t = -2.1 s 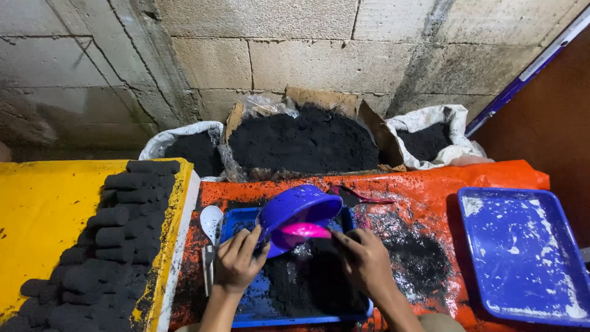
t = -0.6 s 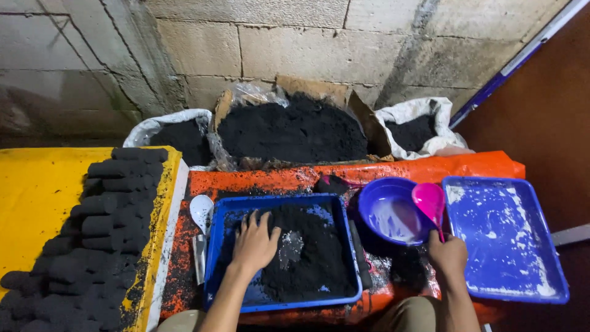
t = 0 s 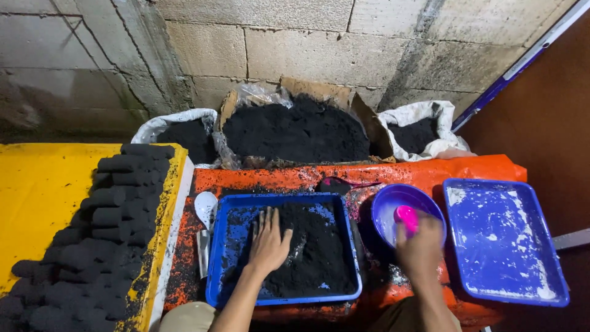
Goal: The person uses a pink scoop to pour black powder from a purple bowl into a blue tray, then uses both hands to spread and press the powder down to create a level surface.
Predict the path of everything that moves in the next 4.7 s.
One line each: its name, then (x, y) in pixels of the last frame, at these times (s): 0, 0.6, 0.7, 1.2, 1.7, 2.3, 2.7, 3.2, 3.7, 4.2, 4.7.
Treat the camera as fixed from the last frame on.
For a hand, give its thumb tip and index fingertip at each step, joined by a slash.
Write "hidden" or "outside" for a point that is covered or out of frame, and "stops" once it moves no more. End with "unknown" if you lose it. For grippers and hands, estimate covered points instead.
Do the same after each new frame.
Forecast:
batch of damp black powder mixture: (306, 251) (292, 248) (291, 248) (292, 245) (286, 248) (293, 248) (301, 246) (311, 249) (312, 249) (306, 247) (302, 250)
left hand: (290, 228)/(274, 208) (269, 219)/(257, 212) (264, 215)/(254, 207) (262, 210)/(256, 204) (267, 216)/(263, 211) (263, 234)/(256, 224) (301, 252)/(283, 212) (311, 265)/(308, 230) (307, 256)/(310, 240) (309, 254)/(293, 209) (299, 252)/(300, 224)
right hand: (401, 223)/(416, 211) (281, 261)/(295, 223) (273, 275)/(271, 236) (271, 288)/(259, 266) (283, 256)/(282, 226) (274, 269)/(280, 229) (317, 220)/(322, 202) (321, 221)/(323, 204) (322, 224)/(324, 206) (317, 227)/(321, 207) (311, 239)/(305, 237)

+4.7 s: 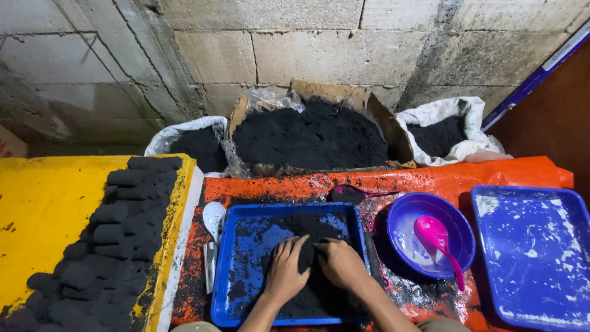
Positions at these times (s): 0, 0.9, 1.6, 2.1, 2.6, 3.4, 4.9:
batch of damp black powder mixture: (312, 264) (300, 266) (298, 266) (298, 266) (297, 265) (313, 264) (307, 265)
left hand: (308, 266)/(308, 236) (287, 273)/(286, 237) (267, 255)/(261, 236) (277, 251)/(269, 233) (280, 264)/(271, 243) (313, 264)/(312, 245) (319, 296)/(282, 235)
right hand: (319, 254)/(313, 252) (288, 272)/(292, 232) (300, 266)/(304, 239) (285, 296)/(304, 228) (308, 269)/(300, 256) (327, 250)/(326, 231) (308, 251)/(319, 253)

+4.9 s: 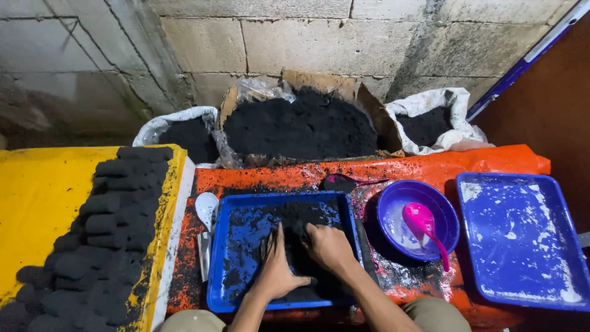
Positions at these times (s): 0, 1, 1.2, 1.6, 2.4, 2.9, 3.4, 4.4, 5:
left hand: (314, 280)/(277, 223) (299, 250)/(296, 241) (302, 248)/(296, 242) (279, 238)/(279, 224) (305, 273)/(272, 232) (301, 263)/(303, 234) (291, 248)/(301, 233) (290, 228)/(285, 218) (300, 233)/(300, 221)
right hand: (303, 238)/(314, 240) (312, 243)/(319, 230) (318, 242)/(319, 218) (285, 266)/(292, 220) (301, 229)/(303, 216) (308, 224)/(312, 229) (308, 255)/(310, 225) (306, 245)/(306, 227) (322, 236)/(320, 217)

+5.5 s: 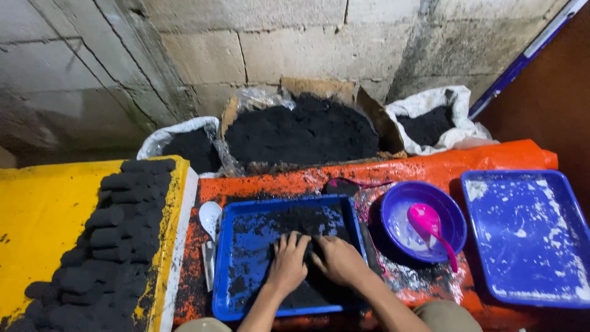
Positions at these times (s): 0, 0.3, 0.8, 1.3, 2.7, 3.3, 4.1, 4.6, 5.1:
batch of damp black powder mixture: (312, 258) (313, 259) (310, 256) (298, 254) (305, 254) (324, 256) (308, 250) stops
left hand: (299, 259)/(309, 238) (306, 260)/(307, 240) (319, 282)/(306, 230) (273, 250)/(263, 233) (308, 263)/(282, 228) (310, 263)/(328, 243) (305, 235)/(302, 232) (292, 238)/(280, 222) (303, 251)/(304, 236)
right hand: (313, 255)/(315, 237) (317, 250)/(319, 239) (303, 246)/(310, 214) (304, 256)/(293, 245) (311, 236)/(316, 247) (345, 210)/(334, 218) (317, 227)/(314, 234) (320, 244)/(329, 225) (313, 261)/(311, 241)

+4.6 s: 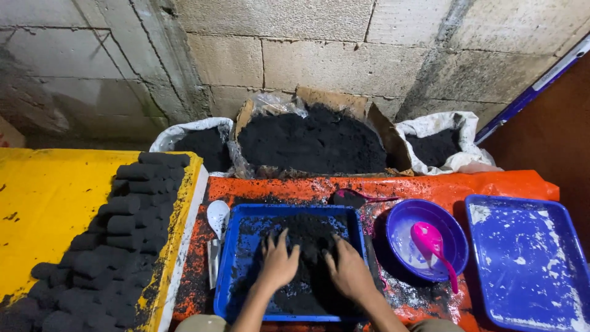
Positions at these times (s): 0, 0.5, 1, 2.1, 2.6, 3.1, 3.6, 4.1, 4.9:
left hand: (297, 244)/(286, 228) (306, 258)/(308, 244) (310, 262)/(311, 247) (297, 238)/(293, 222) (302, 250)/(305, 229) (292, 247)/(292, 241) (286, 239)/(287, 259) (314, 265)/(305, 236) (303, 250)/(298, 249)
right hand: (325, 253)/(334, 235) (315, 269)/(315, 249) (307, 290)/(329, 248) (312, 256)/(323, 255) (309, 247)/(313, 225) (293, 281)/(303, 247) (308, 267)/(313, 257) (331, 268)/(329, 247) (330, 273)/(321, 259)

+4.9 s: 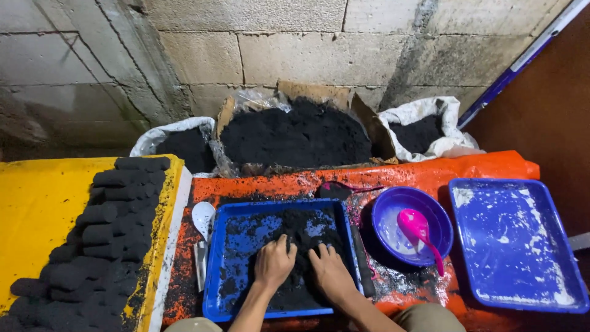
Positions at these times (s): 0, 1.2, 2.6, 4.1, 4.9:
batch of damp black powder mixture: (301, 260) (294, 263) (289, 258) (302, 255) (289, 257)
left hand: (291, 245)/(287, 244) (292, 296)/(258, 245) (282, 230)/(283, 214) (294, 237)/(287, 228) (278, 233)/(268, 251)
right hand: (320, 266)/(311, 252) (292, 255)/(291, 240) (281, 239)/(288, 213) (298, 268)/(303, 231) (301, 241)/(308, 246)

